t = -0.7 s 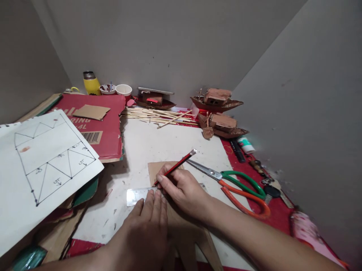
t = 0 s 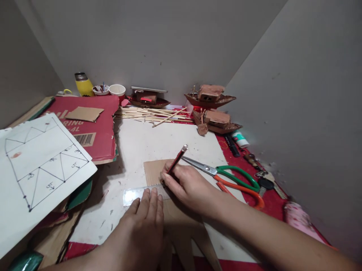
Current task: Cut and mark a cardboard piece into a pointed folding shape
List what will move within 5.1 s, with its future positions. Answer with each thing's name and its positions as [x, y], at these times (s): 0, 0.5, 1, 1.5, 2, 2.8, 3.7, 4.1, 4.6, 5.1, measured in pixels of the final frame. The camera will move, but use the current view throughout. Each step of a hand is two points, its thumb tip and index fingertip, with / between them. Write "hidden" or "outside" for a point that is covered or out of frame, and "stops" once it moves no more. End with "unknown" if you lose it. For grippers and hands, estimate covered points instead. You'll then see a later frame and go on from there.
clear plastic ruler: [155, 194] [157, 193] [157, 193] [158, 195] [158, 200] [196, 154] [196, 171] [218, 180] [204, 181] [194, 190]
red pencil: [175, 162] [191, 165] [198, 168] [230, 217] [198, 207] [245, 215] [218, 203] [249, 214] [271, 224] [272, 212]
left hand: [166, 225]/[162, 198] [168, 224]/[162, 198] [170, 225]/[162, 198] [168, 226]/[161, 199] [159, 217]/[159, 211] [148, 187]/[139, 155] [162, 207]/[155, 175] [167, 204]/[162, 174] [203, 221]/[176, 181] [197, 179]/[182, 175]
right hand: [163, 174]/[165, 182] [178, 174]/[179, 182] [184, 174]/[183, 182] [203, 189]/[191, 181] [198, 202]/[186, 186] [221, 191]/[224, 200] [198, 198]/[189, 185] [225, 199]/[228, 207] [241, 204]/[226, 214] [250, 187]/[241, 204]

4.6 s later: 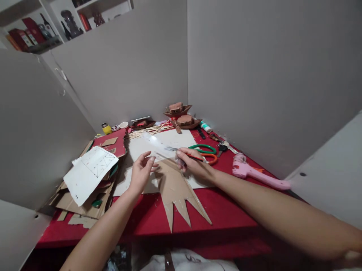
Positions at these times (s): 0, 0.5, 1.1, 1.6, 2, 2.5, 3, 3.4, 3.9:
clear plastic ruler: [160, 148] [165, 157] [164, 157] [162, 149] [166, 151] [166, 150] [169, 143] [160, 142] [170, 140]
red pencil: [191, 157] [194, 153] [191, 156] [195, 153] [195, 151] [195, 152] [191, 158] [191, 153] [197, 142]
scissors with green and orange handles: [193, 151] [193, 151] [193, 151] [193, 151] [193, 151] [193, 151] [193, 151] [192, 150] [206, 143]
left hand: [156, 156]/[152, 152] [163, 151]/[159, 152] [157, 152]/[155, 151] [154, 150]/[153, 156] [163, 155]/[161, 158] [162, 150]/[160, 154] [168, 132]/[164, 136] [155, 130]/[150, 132] [156, 131]/[150, 127]
right hand: [175, 151]/[176, 160] [180, 145]/[183, 154] [177, 150]/[180, 154] [178, 149]/[178, 151] [178, 148]/[179, 150] [177, 148]/[177, 146] [173, 150]/[172, 152] [188, 152]/[183, 146] [194, 134]/[193, 130]

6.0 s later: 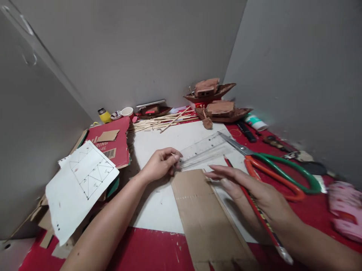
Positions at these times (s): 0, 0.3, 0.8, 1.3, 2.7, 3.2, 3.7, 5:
clear plastic ruler: [201, 151] [191, 155] [200, 154] [208, 162] [198, 160] [202, 162] stops
red pencil: [255, 207] [253, 205] [269, 205] [280, 203] [283, 192] [295, 183] [304, 186] [246, 207]
left hand: [181, 155]/[181, 159] [183, 161]/[184, 161] [179, 158]/[180, 164] [184, 166]/[184, 169] [175, 167]/[176, 167] stops
right hand: [220, 180]/[208, 169] [217, 178]/[206, 169] [238, 179]/[210, 172] [242, 172]/[210, 167] [229, 174]/[216, 171] [241, 166]/[223, 166] [238, 166]/[221, 166] [208, 211]/[191, 201]

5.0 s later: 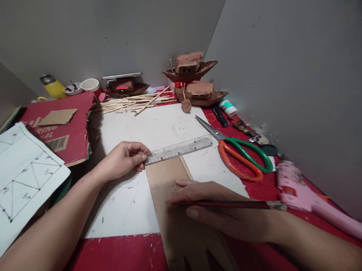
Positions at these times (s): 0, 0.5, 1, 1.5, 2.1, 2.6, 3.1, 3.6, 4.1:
red pencil: [227, 204] [228, 205] [222, 206] [248, 154] [202, 155] [197, 159] stops
right hand: [185, 211]/[166, 202] [186, 212]/[167, 202] [186, 212]/[165, 204] [204, 146]/[194, 151] [168, 158]/[173, 162] [169, 160]/[170, 166] [168, 161]/[171, 169] stops

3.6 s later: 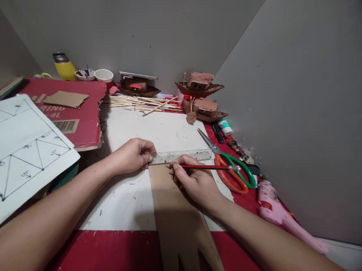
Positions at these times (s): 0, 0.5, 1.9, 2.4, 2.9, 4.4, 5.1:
clear plastic ruler: [180, 157] [180, 157] [191, 149] [207, 144] [191, 144] [189, 155] [187, 154]
red pencil: [204, 167] [204, 166] [251, 172] [210, 175] [217, 176] [223, 180] [223, 180]
left hand: [153, 160]/[155, 163] [153, 159]/[156, 163] [165, 155]/[164, 156] [189, 153]/[176, 150] [164, 153]/[158, 153] [155, 156]/[159, 154] [155, 157]/[158, 154]
right hand: [174, 165]/[175, 173] [174, 164]/[175, 172] [207, 157]/[203, 158] [186, 179]/[184, 181] [187, 179]/[185, 183] [185, 180]/[182, 185] [184, 180]/[182, 185]

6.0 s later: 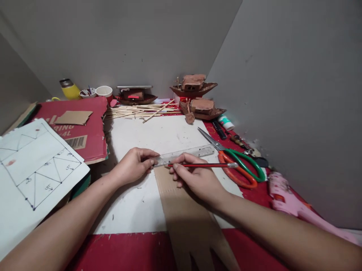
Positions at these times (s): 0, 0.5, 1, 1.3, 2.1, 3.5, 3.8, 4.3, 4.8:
clear plastic ruler: [184, 155] [183, 156] [183, 156] [183, 157] [183, 156] [207, 147] [204, 149] stops
red pencil: [201, 165] [199, 166] [199, 165] [200, 165] [199, 167] [270, 172] [265, 169] [261, 166] [259, 166]
left hand: [156, 162]/[163, 159] [156, 162]/[162, 160] [156, 162]/[163, 161] [156, 162]/[163, 161] [156, 162]/[163, 161] [189, 150]/[184, 149] [185, 153]/[183, 152] [184, 153]/[185, 152] [185, 153]/[186, 154]
right hand: [171, 167]/[174, 167] [171, 166]/[172, 168] [170, 167]/[173, 169] [171, 167]/[174, 170] [169, 168]/[172, 169] [221, 155]/[219, 158] [218, 155]/[217, 157] [217, 152]/[215, 156] [216, 152]/[216, 155]

